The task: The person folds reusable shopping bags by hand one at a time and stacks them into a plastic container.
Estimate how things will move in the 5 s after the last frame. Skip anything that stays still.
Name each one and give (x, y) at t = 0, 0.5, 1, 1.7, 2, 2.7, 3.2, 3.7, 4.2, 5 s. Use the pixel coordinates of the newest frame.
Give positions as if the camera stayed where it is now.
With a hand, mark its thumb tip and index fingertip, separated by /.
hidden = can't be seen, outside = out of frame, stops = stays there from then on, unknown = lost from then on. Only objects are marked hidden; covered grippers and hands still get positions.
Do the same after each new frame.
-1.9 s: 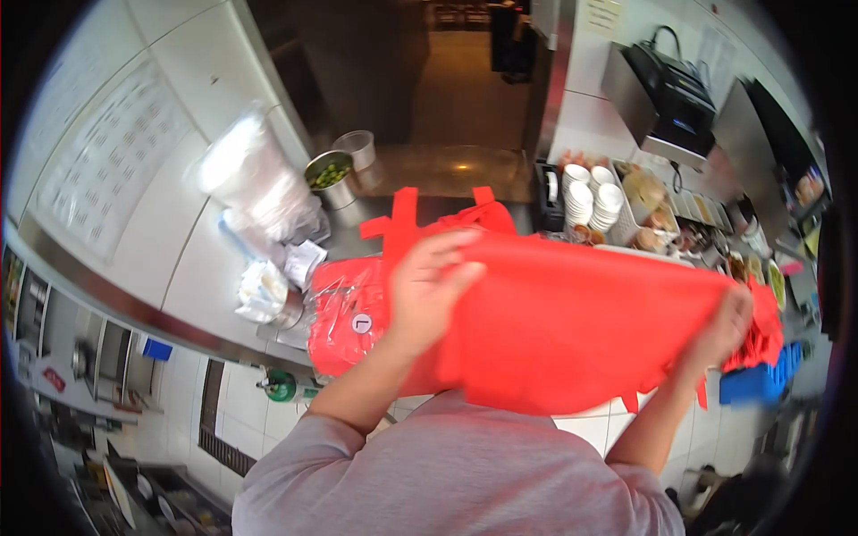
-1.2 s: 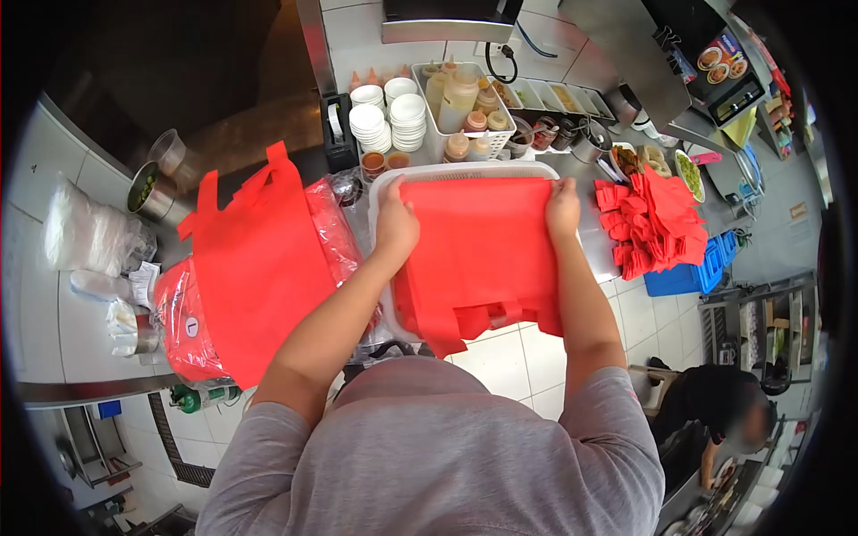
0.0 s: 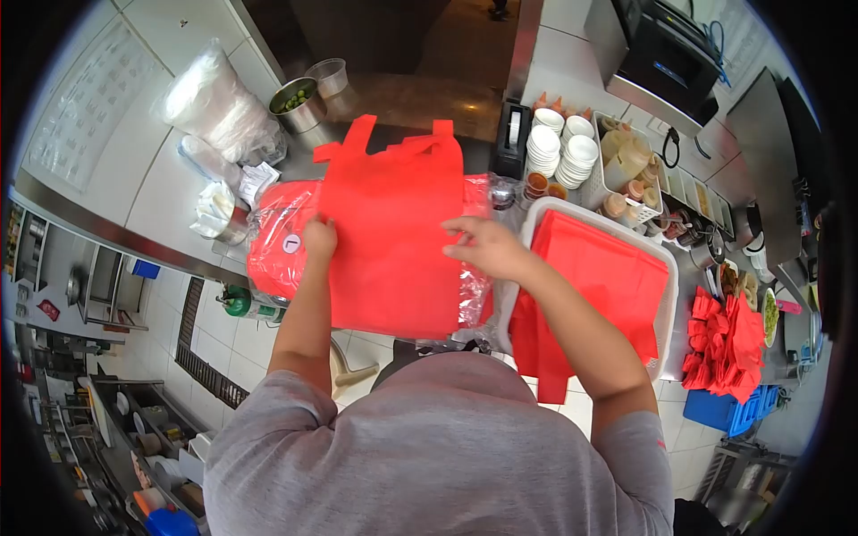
red reusable shopping bag: (393, 241) (388, 235) (379, 232) (392, 212) (417, 237) (630, 321) (608, 311) (604, 303) (658, 329) (658, 329)
red reusable shopping bag: hidden hidden hidden hidden hidden (490, 325) (486, 333) (488, 326) (526, 297) (591, 301)
left hand: (330, 215)/(324, 207) (334, 216)/(326, 214) (333, 209)/(327, 209) (304, 76)/(304, 80) (446, 62)/(436, 53) (582, 256)/(595, 234) (567, 255)/(573, 228) (561, 234)/(564, 216) (485, 286)/(512, 241) (648, 205)/(646, 185)
right hand: (448, 248)/(448, 224) (457, 214)/(462, 207) (460, 197)/(465, 196) (530, 148)/(559, 147) (521, 195)/(530, 158) (695, 298)/(708, 272) (636, 276)/(642, 254) (628, 267)/(631, 251) (569, 268)/(566, 241) (734, 245)/(739, 239)

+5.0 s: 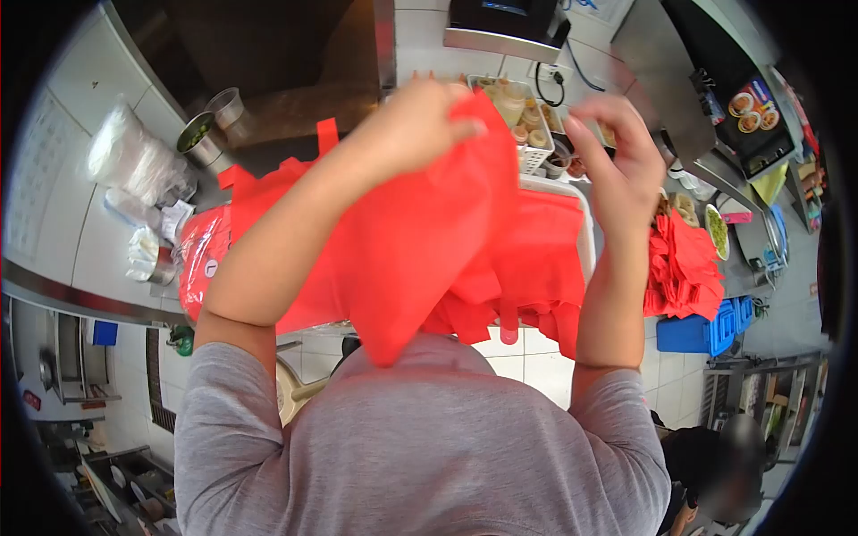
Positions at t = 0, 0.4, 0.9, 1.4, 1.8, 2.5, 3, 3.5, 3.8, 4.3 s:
red reusable shopping bag: (422, 228) (464, 162) (544, 170) (619, 214) (527, 263) (487, 257) (461, 244) (461, 244) (461, 244) hidden
red reusable shopping bag: (288, 255) (288, 255) (288, 255) (288, 255) (288, 255) (288, 255) (269, 244) (261, 238) (254, 259) (504, 258)
left hand: (470, 123)/(467, 107) (461, 4)/outside (444, 46)/(434, 4) (553, 145)/(548, 114) (460, 187)/(473, 180) (457, 215)/(461, 183) (245, 250)/(228, 245) (225, 222)/(226, 216) (191, 212)/(198, 200) (437, 229)/(438, 197)
right hand: (571, 120)/(577, 113) (544, 202)/(491, 198) (672, 194)/(680, 167) (788, 286)/(792, 275) (609, 199)/(617, 198) (513, 234)/(530, 202) (321, 221)/(347, 196) (328, 190)/(334, 186) (548, 210)/(550, 204) (598, 209)/(600, 202)

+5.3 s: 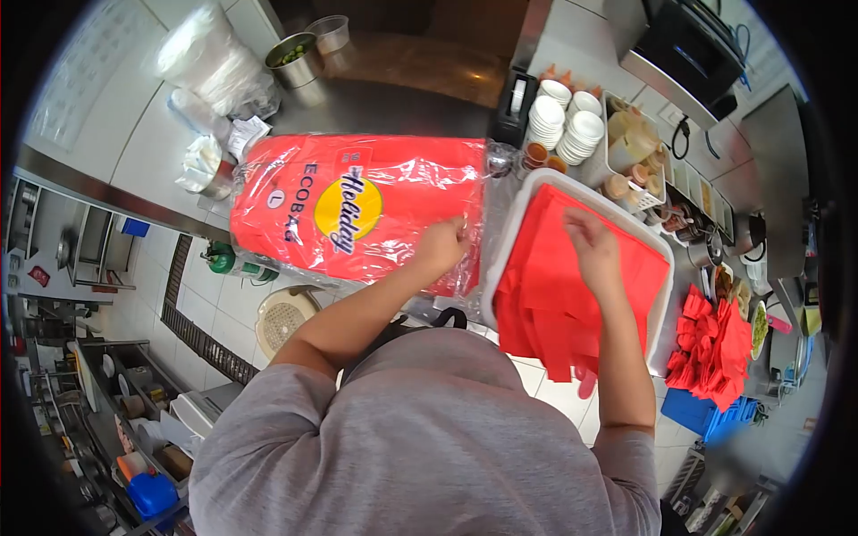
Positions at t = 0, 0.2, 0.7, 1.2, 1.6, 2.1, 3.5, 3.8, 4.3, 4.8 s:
plastic Holiday Ecobag package: (355, 208) (352, 203) (366, 208) (359, 206) (359, 205) (348, 207) (427, 192) stops
bundle of red shopping bags: hidden hidden hidden (424, 226) (650, 172) outside (326, 128) (340, 160) (332, 152) (331, 156)
left hand: (471, 227)/(462, 205) (463, 214)/(472, 198) (259, 180)/(245, 168) (259, 185)/(255, 173) (271, 185)/(262, 167) (310, 212)/(310, 181) (327, 158)/(335, 156) (317, 156)/(333, 151) (331, 128)/(333, 118) (329, 119)/(336, 118)
right hand: (568, 229)/(567, 210) (487, 201)/(483, 195) (417, 194)/(438, 158) (452, 240)/(447, 209) unknown

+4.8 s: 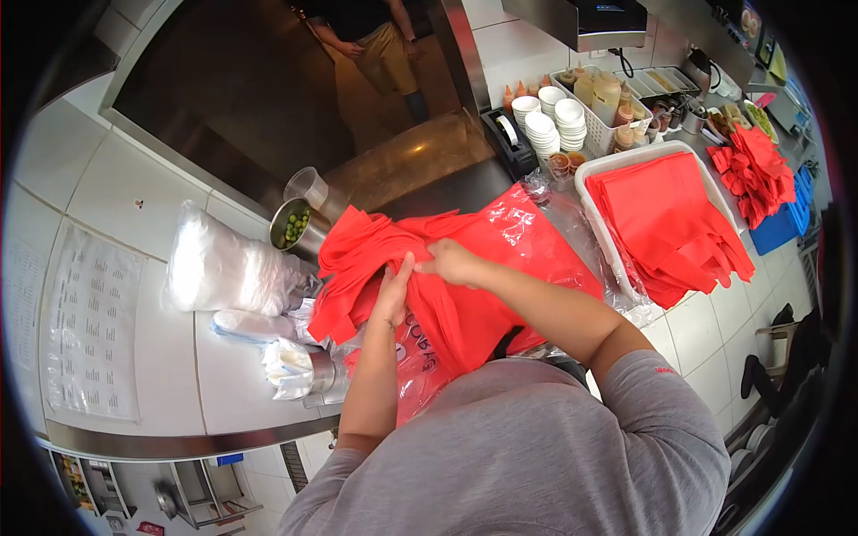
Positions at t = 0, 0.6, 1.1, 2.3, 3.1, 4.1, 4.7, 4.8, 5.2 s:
bundle of red shopping bags: (429, 281) (438, 291) (437, 284) (431, 287) (434, 298) (438, 285) (438, 277) stops
left hand: (408, 252)/(401, 249) (392, 318)/(391, 302) (400, 302)/(387, 298) (449, 274)/(447, 268) (389, 316)/(387, 307) (421, 300)/(385, 285) (233, 297)/(221, 286) (138, 303)/(122, 296) (45, 289)/(25, 283)
right hand: (418, 266)/(428, 256) (481, 232)/(486, 239) (478, 271)/(494, 249) (465, 266)/(465, 271) (486, 277)/(499, 259) (479, 271)/(498, 236) (495, 292)/(506, 253) stops

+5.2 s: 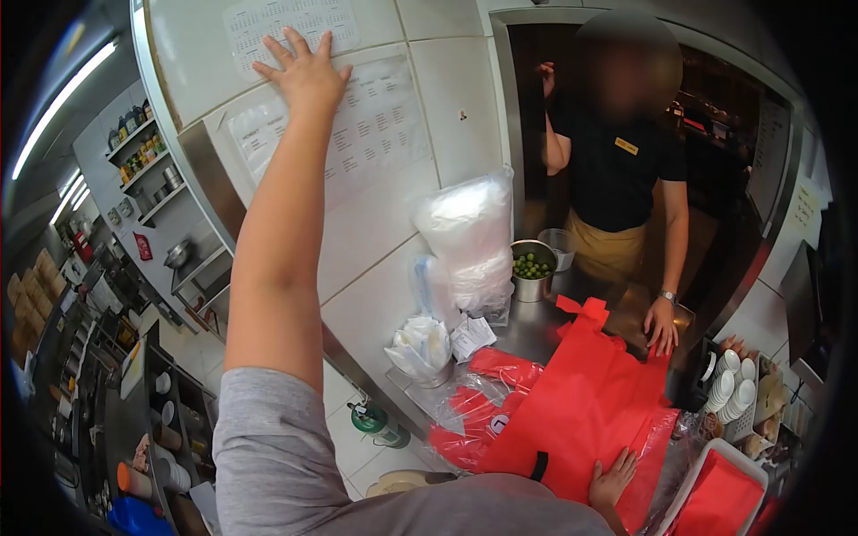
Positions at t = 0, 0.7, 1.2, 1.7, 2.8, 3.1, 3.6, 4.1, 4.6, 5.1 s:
red reusable shopping bag: hidden hidden hidden hidden (584, 422) (584, 427) (594, 430) (683, 480) hidden hidden
red reusable shopping bag: hidden hidden hidden hidden hidden hidden hidden hidden (622, 503) (599, 521)

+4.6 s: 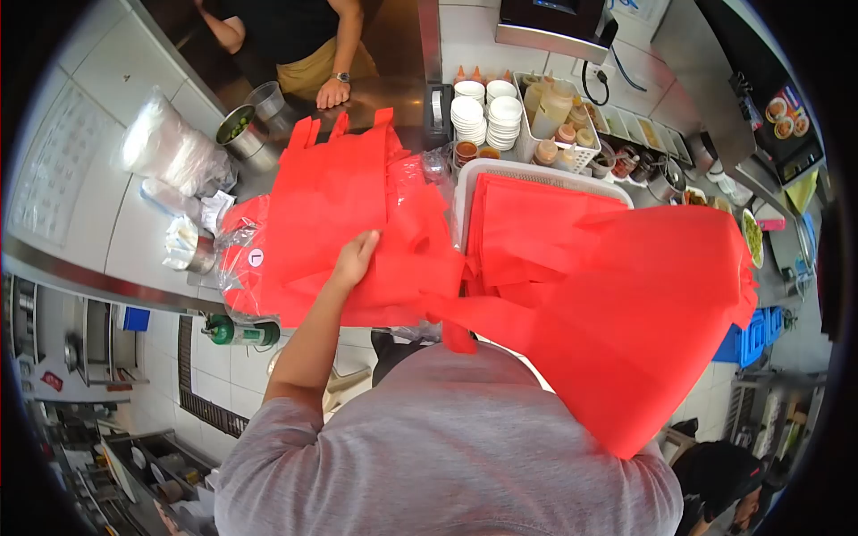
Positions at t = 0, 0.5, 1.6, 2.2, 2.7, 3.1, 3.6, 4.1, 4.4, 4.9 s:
red reusable shopping bag: (643, 315) (717, 331) (652, 374) (632, 262) (669, 290) (636, 330) (473, 231) (476, 273) stops
red reusable shopping bag: (409, 268) (385, 296) (326, 211) (308, 312) (319, 293) (282, 212) (327, 220) (303, 191) stops
small chrome service bell: (434, 165) (434, 165) (434, 165) (434, 165) (434, 165) (434, 165) (434, 165) (434, 165) (432, 159) (381, 135)
left hand: (381, 239)/(378, 235) (355, 271)/(348, 269) (353, 195)/(346, 167) (339, 257)/(320, 239) (277, 260)/(266, 236) (333, 180)/(353, 160) (320, 152)/(333, 149) (395, 145)/(399, 138) (436, 150)/(439, 143) (388, 145)/(380, 124)
right hand: (714, 235)/(706, 217) (704, 245)/(701, 230) (758, 349)/(769, 335) (773, 281)/(773, 258) (785, 323)/(785, 299) (773, 310)/(769, 281) (376, 204)/(394, 178) (363, 256)/(378, 222) stops

